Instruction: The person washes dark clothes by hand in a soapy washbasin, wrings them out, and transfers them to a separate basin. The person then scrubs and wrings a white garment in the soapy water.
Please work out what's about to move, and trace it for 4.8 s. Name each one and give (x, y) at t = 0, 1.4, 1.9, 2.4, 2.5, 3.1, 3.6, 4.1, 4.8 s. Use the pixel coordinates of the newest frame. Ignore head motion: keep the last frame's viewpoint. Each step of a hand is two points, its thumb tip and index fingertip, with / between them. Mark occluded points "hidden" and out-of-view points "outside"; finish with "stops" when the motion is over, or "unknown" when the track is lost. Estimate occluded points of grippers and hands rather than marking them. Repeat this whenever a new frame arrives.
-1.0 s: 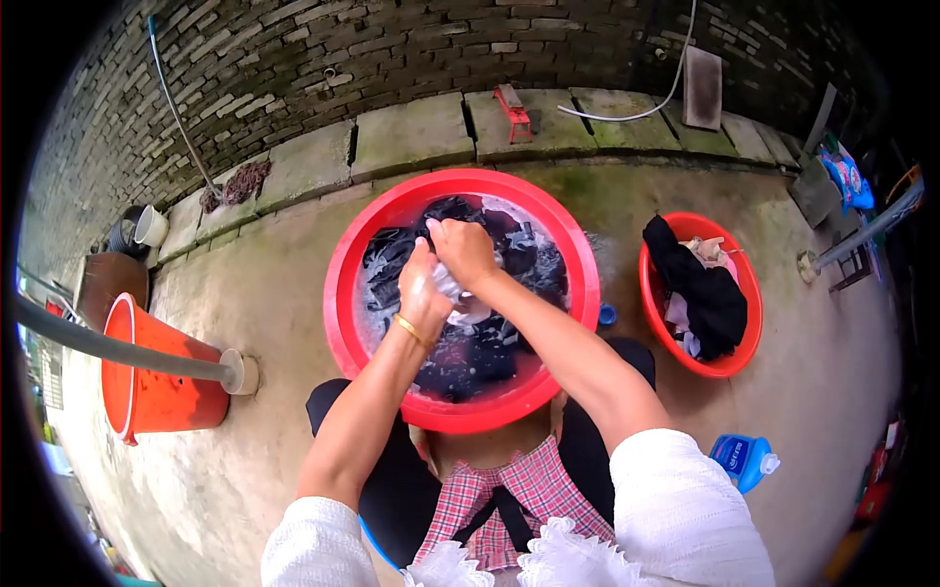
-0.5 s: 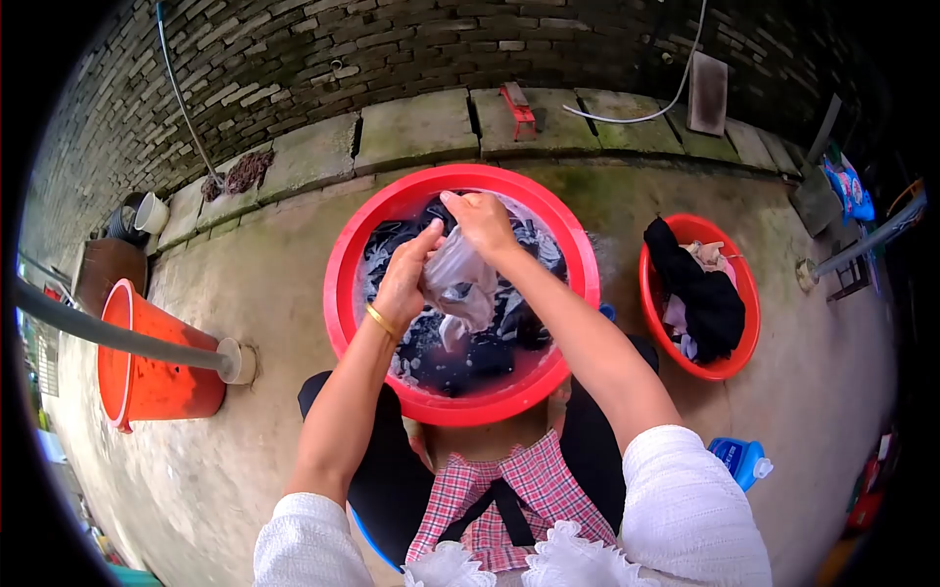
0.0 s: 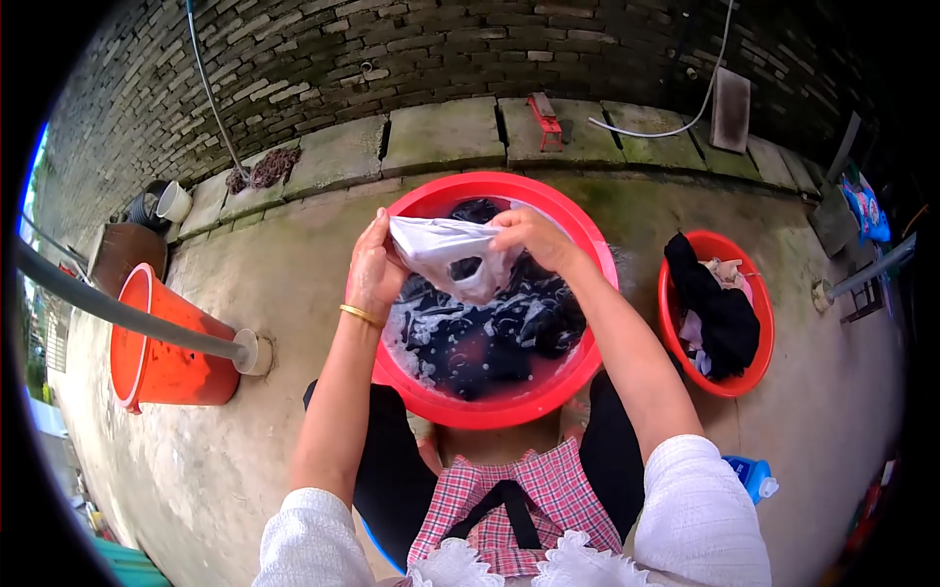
small white garment: (454, 252) (473, 258) (493, 302) (492, 309) (512, 342) (489, 406) (494, 383) (495, 362) (505, 371)
left hand: (384, 209)/(402, 212) (441, 237)/(440, 233) (452, 239)/(466, 258) (465, 266)/(477, 285) (476, 307)/(484, 317) (463, 381)/(479, 379) (458, 367)/(469, 369) (467, 361)/(481, 365) (455, 368)/(467, 370)
right hand: (498, 244)/(490, 241) (487, 196)/(478, 204) (452, 227)/(467, 239) (478, 256)/(484, 272) (495, 298)/(494, 308) (471, 396)/(480, 399) (441, 383)/(458, 386) (464, 362)/(471, 368) (457, 370)/(465, 376)

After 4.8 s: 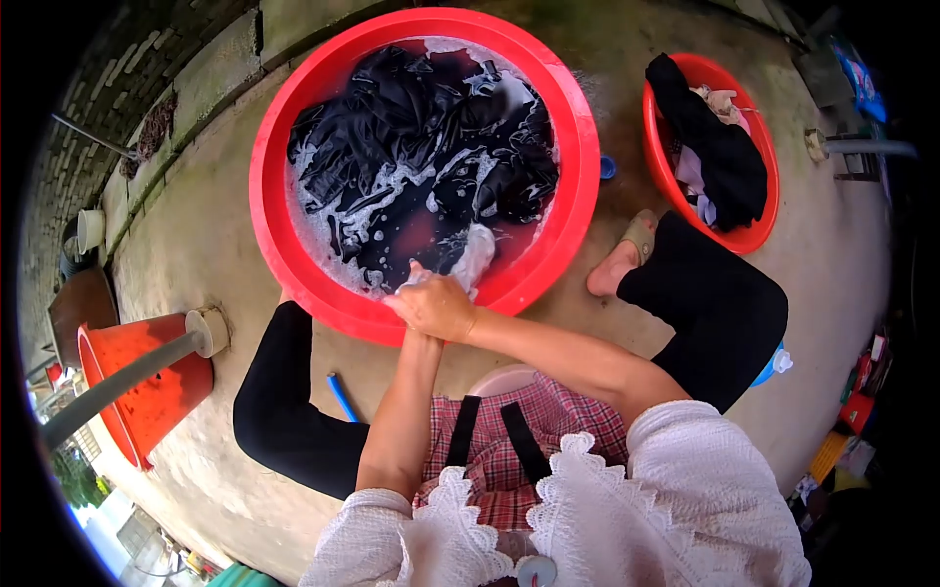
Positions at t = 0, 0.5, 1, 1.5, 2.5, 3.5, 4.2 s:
small white garment: (466, 266) (452, 283) (437, 290) (427, 307) (399, 285) (405, 269) (414, 259)
left hand: (404, 273)/(419, 271) (423, 270)/(444, 274) (410, 311)/(396, 296) (378, 277)/(393, 272) (367, 272)/(386, 263) (390, 278)/(406, 268) (400, 270)/(406, 269)
right hand: (400, 293)/(414, 294) (425, 268)/(440, 273) (488, 283)/(479, 267) (364, 347)/(376, 326) (441, 293)/(424, 262) (376, 296)/(395, 293) (442, 252)/(446, 245)

